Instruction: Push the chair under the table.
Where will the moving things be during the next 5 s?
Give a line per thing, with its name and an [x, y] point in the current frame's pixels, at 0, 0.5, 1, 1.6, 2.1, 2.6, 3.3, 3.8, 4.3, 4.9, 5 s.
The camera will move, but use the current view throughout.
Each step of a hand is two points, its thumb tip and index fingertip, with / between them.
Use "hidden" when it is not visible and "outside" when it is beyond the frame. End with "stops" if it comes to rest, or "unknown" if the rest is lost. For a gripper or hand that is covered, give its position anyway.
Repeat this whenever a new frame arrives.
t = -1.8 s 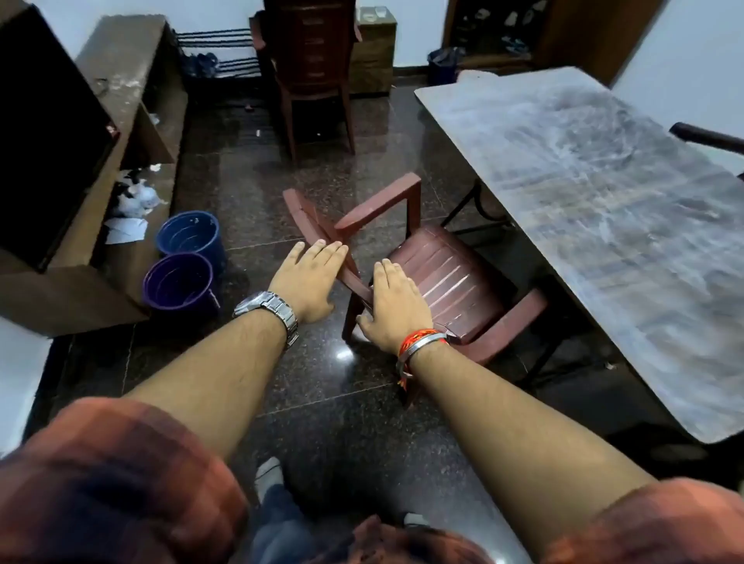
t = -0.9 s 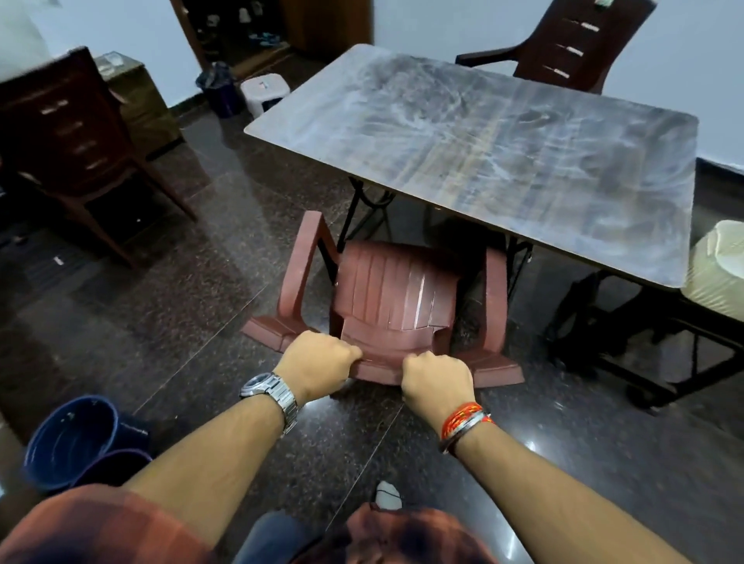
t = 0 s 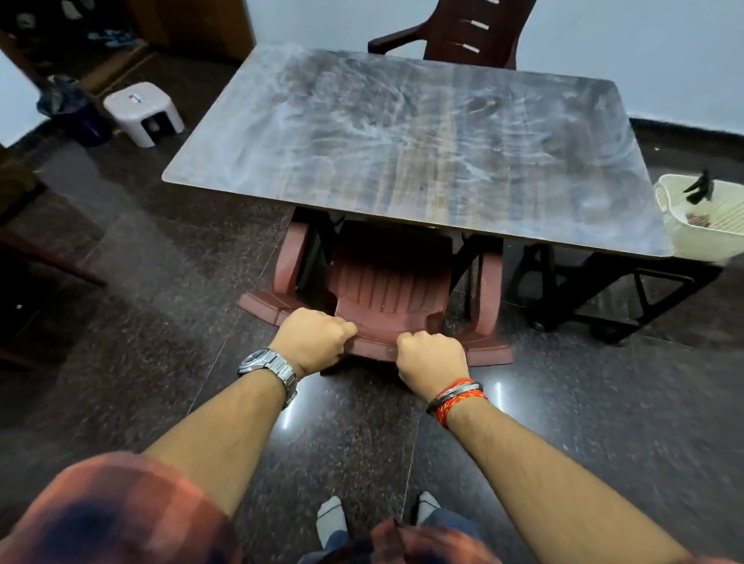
reddish-brown plastic armchair: [384, 300] [389, 291] [438, 40] stops
reddish-brown plastic armchair with sticker: [471, 33] [471, 33] [471, 33] [471, 33] [471, 33] [471, 33] [471, 33] [471, 33] [471, 33] [452, 34] [452, 32]
left hand: [337, 344]/[340, 341] [355, 329]/[358, 324] [301, 299]/[289, 266] [66, 131]/[49, 101] [88, 23]/outside outside outside outside outside outside outside
right hand: [405, 346]/[406, 341] [417, 341]/[425, 326] [310, 284]/[326, 255] [120, 143]/[143, 110] [113, 34]/[136, 11] outside outside outside outside outside outside

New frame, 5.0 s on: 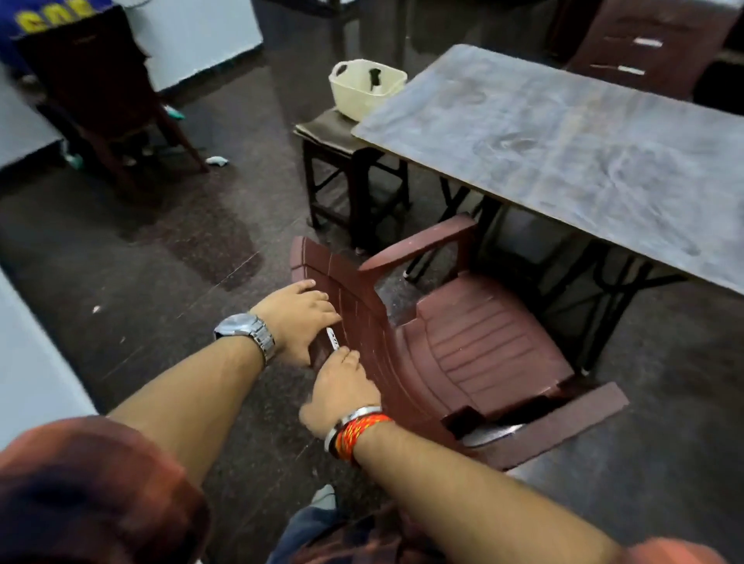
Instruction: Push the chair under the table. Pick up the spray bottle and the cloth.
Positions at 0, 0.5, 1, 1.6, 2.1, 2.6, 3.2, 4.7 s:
reddish-brown plastic armchair with sticker: [436, 349] [456, 338] [500, 307] [509, 293] [507, 292] [509, 291] [505, 283] [505, 283]
left hand: [316, 358]/[337, 317] [380, 351]/[371, 334] [445, 313]/[449, 306] [473, 284]/[470, 283] [474, 288]/[473, 285] [474, 287]/[472, 284] [485, 293]/[471, 270] [318, 72]/[315, 59]
right hand: [306, 403]/[351, 347] [398, 364]/[395, 351] [529, 352]/[515, 340] [548, 339]/[552, 326] [545, 338]/[554, 326] [542, 335]/[554, 323] [508, 278]/[517, 268] [335, 61]/[353, 57]

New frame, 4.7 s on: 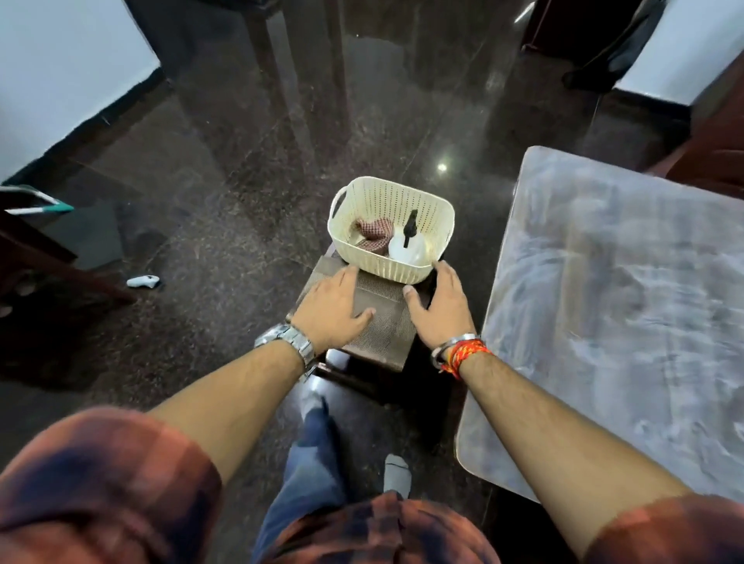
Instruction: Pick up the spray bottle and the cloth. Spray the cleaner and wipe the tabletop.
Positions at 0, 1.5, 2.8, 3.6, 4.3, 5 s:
white spray bottle with black trigger: [407, 242] [337, 223] [533, 332] [568, 332] [589, 333] [565, 272]
red checkered cloth: [374, 234] [369, 221] [681, 393] [726, 386] [711, 308] [590, 229]
left hand: [374, 306]/[353, 261] [356, 184]/[357, 182] [631, 290]/[607, 303] [682, 296]/[642, 301] [676, 287]/[640, 292] [620, 220]/[599, 224]
right hand: [409, 284]/[435, 259] [377, 232]/[373, 230] [686, 393]/[701, 369] [723, 373]/[734, 352] [689, 319]/[706, 297] [553, 255]/[537, 242]

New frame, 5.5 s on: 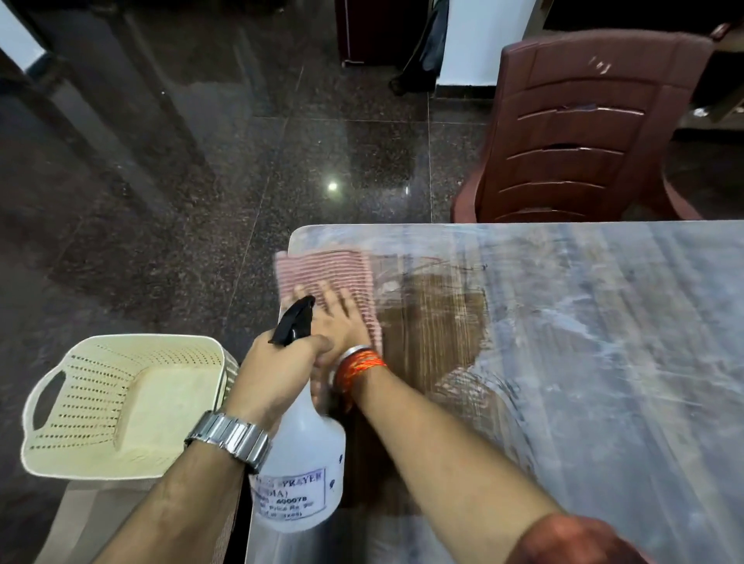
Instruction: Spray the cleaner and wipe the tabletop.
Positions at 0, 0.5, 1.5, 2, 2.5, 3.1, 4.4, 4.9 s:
white spray bottle with black trigger: [298, 440] [312, 374] [296, 433] [278, 487] [287, 490] [274, 434] [293, 503] outside
red checkered cloth: [329, 297] [473, 262] [454, 268] [442, 290] [434, 311] [406, 272] [528, 314] [520, 373]
left hand: [333, 342]/[329, 357] [344, 297]/[332, 303] [333, 344]/[311, 356] [303, 395]/[287, 411] [327, 379]/[301, 406] [305, 328]/[290, 351] [326, 389]/[315, 388] [318, 483]/[300, 487]
right hand: [300, 336]/[292, 297] [434, 264]/[454, 246] [409, 275]/[428, 248] [398, 298]/[417, 269] [390, 314]/[412, 291] [351, 275]/[373, 248] [483, 306]/[504, 282] [475, 375]/[487, 338]

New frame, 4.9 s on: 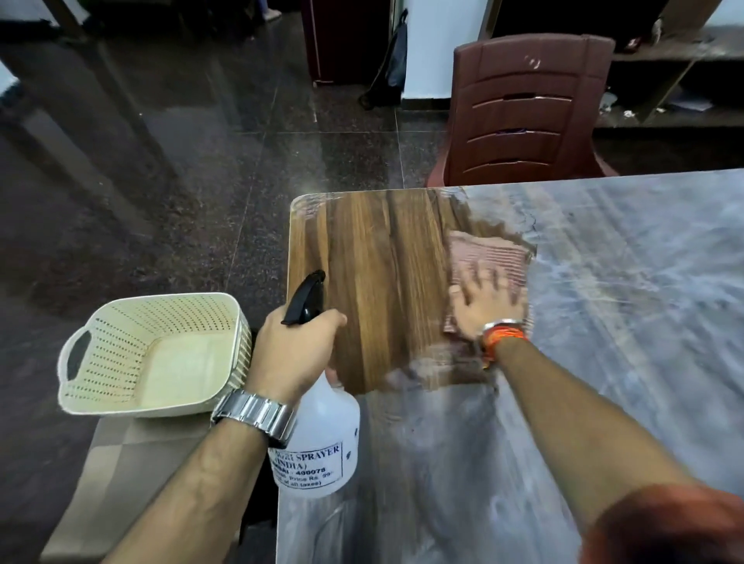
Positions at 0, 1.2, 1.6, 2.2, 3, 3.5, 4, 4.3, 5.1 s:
white spray bottle with black trigger: [314, 413] outside outside outside outside [201, 550] [240, 561] outside outside
red checkered cloth: [488, 281] [458, 548] outside outside [412, 533] [337, 346] outside outside outside
left hand: [346, 314]/[330, 333] outside outside outside [295, 489]/[273, 513] [245, 435]/[230, 451] [297, 448]/[274, 465] [352, 523]/[333, 552] [562, 512]/[555, 547]
right hand: [454, 286]/[461, 261] outside/[419, 515] outside outside [357, 551]/[360, 488] [299, 341]/[305, 307] outside outside [543, 559]/[556, 506]

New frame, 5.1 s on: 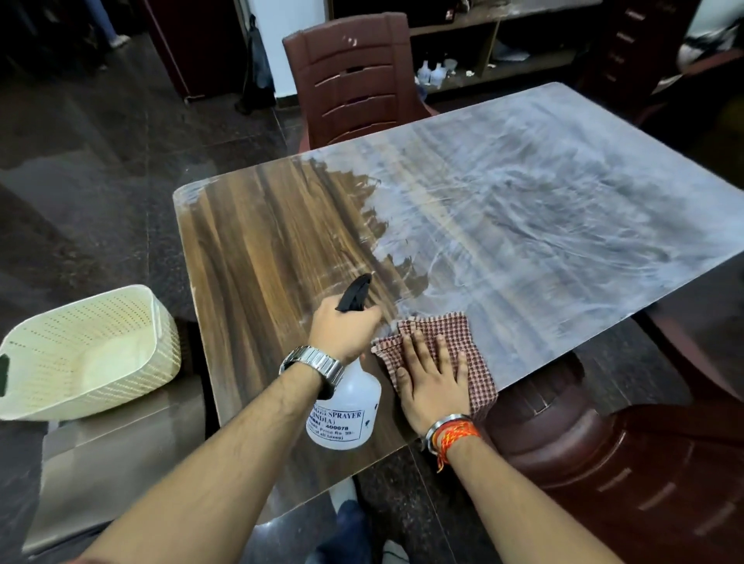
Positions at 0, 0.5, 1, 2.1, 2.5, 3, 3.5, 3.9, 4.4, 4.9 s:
white spray bottle with black trigger: [344, 386] [350, 300] [362, 263] [326, 232] [317, 208] [299, 208] [328, 209] [351, 239] [362, 307] [304, 391]
red checkered cloth: [436, 363] [445, 355] [446, 329] [420, 202] [380, 179] [361, 157] [367, 191] [430, 208] [495, 273] [438, 339]
left hand: [377, 311]/[368, 324] [388, 245]/[373, 250] [396, 220]/[380, 212] [346, 187]/[333, 185] [338, 172]/[328, 167] [319, 176]/[309, 174] [348, 178]/[340, 172] [377, 200]/[361, 194] [388, 256]/[376, 247] [334, 320]/[326, 309]
right hand: [403, 366]/[408, 335] [403, 350]/[410, 319] [400, 319]/[407, 293] [384, 202]/[386, 181] [352, 184]/[347, 168] [333, 155]/[332, 140] [336, 205]/[326, 190] [395, 207]/[398, 189] [453, 262]/[460, 238] [398, 340]/[399, 306]

